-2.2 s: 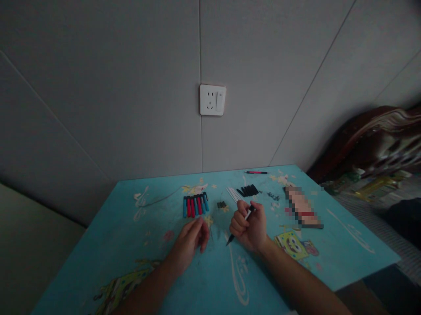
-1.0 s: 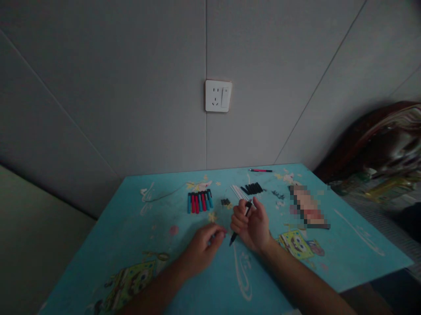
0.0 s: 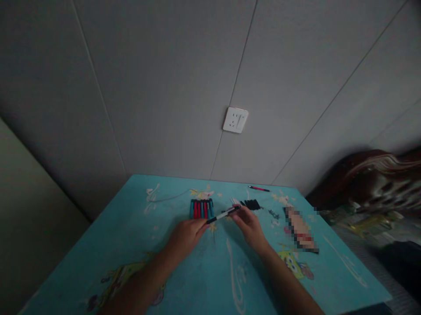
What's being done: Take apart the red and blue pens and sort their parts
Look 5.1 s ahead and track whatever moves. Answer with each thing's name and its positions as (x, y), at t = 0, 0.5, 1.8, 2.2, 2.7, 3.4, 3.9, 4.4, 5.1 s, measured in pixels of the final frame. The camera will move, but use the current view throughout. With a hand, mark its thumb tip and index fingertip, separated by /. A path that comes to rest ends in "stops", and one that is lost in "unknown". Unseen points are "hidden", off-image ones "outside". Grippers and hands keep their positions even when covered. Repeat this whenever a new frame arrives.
white and black pen: (222, 215) (253, 186) (262, 191) stops
blue pen barrel: (212, 208) (212, 208) (212, 208) (213, 206) (212, 219) (206, 216) (205, 217) (207, 220) (211, 224)
left hand: (209, 227)/(211, 226) (211, 230)/(207, 238) (211, 233)/(212, 234) (210, 234)/(212, 235) (204, 222)/(204, 208) (207, 223)/(208, 217) (207, 224)/(206, 219) (209, 225)/(206, 220) (212, 230)/(210, 225)
right hand: (234, 217)/(232, 211) (255, 193)/(251, 188) (212, 219)/(214, 216) (218, 214)/(219, 217) (224, 222)/(219, 221) (241, 210)/(237, 204) (277, 212)/(277, 212) (271, 222)/(274, 222) (266, 214)/(262, 209)

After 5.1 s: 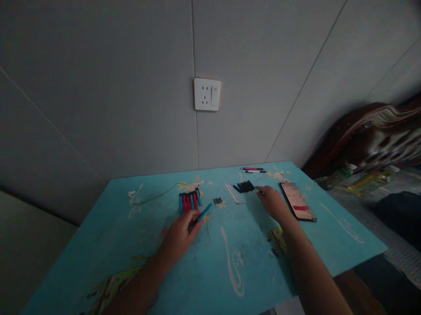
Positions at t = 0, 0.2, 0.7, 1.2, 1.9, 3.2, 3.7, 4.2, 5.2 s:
blue pen barrel: (201, 215) (204, 216) (207, 218) (207, 218) (205, 215) (202, 214) (199, 210) (206, 216) (202, 229)
white ink refill: hidden hidden hidden hidden hidden hidden (226, 200) (220, 211) (209, 227)
small clicker piece: (257, 189) (246, 189) (224, 197) (219, 207) hidden hidden hidden hidden hidden
left hand: (202, 222)/(201, 216) (203, 223)/(203, 217) (204, 225)/(207, 218) (204, 225)/(207, 218) (203, 223)/(205, 222) (201, 223)/(202, 216) (194, 215)/(197, 209) (200, 221)/(205, 215) (206, 233)/(207, 229)
right hand: (260, 193)/(256, 189) (250, 193)/(244, 189) (229, 207)/(224, 197) (226, 210)/(221, 200) (243, 200)/(240, 197) (245, 197)/(244, 198) (238, 199)/(233, 200) (225, 213)/(220, 207) (210, 232)/(206, 226)

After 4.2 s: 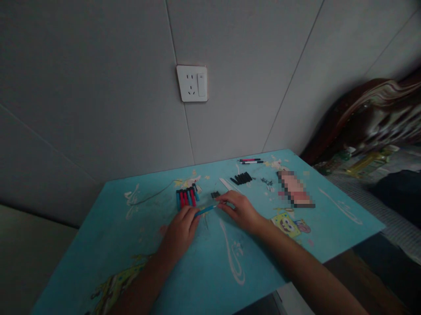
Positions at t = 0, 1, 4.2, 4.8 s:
blue pen barrel: (204, 211) (201, 223) (170, 244) (190, 216)
white ink refill: (218, 205) (208, 221) (196, 239) (202, 215)
left hand: (198, 216)/(203, 209) (205, 227)/(206, 223) unknown
right hand: (221, 206)/(216, 201) (208, 227)/(203, 220) outside (236, 181)/(237, 181)

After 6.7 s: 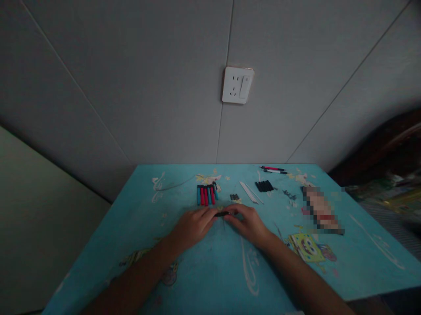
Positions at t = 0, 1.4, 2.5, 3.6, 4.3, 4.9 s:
black pen grip section: (222, 214) (229, 237) stops
small pen spring: hidden hidden (231, 204) (230, 206) (225, 211) hidden
left hand: (215, 219)/(218, 213) (210, 212)/(211, 213) (210, 213)/(211, 212) (210, 214)/(211, 214) (212, 217)/(214, 216) (210, 212)/(213, 211)
right hand: (226, 219)/(224, 212) (241, 199)/(239, 197) (236, 206)/(233, 206) (235, 207)/(232, 207) (230, 211)/(228, 211) (231, 238)/(231, 231)

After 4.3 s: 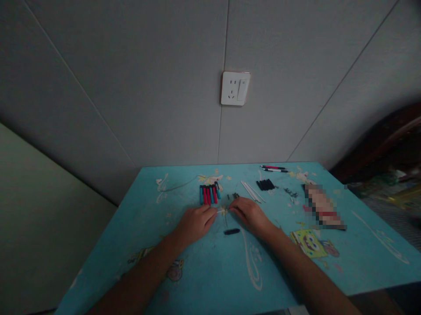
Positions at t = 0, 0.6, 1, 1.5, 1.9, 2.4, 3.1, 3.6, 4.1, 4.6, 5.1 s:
black pen grip section: (232, 231) (231, 231) (236, 206) (237, 202) (235, 204) (224, 215) (225, 216) (236, 215) (242, 212) (247, 215) (244, 214)
right hand: (233, 210)/(230, 210) (234, 235)/(233, 229) (239, 210)/(239, 209) (241, 205)/(239, 202) (238, 207)/(236, 198) (227, 218)/(226, 215) (230, 215)/(230, 219) (230, 217)/(231, 221) (230, 217)/(228, 214) (233, 214)/(236, 217) (280, 190)/(276, 186)

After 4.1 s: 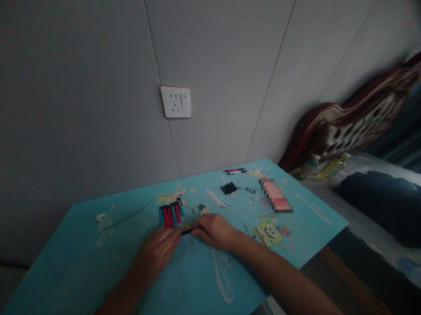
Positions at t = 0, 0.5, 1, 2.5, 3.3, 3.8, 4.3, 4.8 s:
silver pen tip cone: hidden hidden hidden (198, 216) (190, 229) (189, 230) (190, 230) (194, 232)
right hand: (193, 235)/(192, 230) (196, 229)/(202, 231) (241, 191)/(237, 188) (199, 217)/(197, 214) (191, 231)/(190, 227) (191, 232)/(189, 227) (192, 234)/(190, 232) (192, 228)/(200, 244)

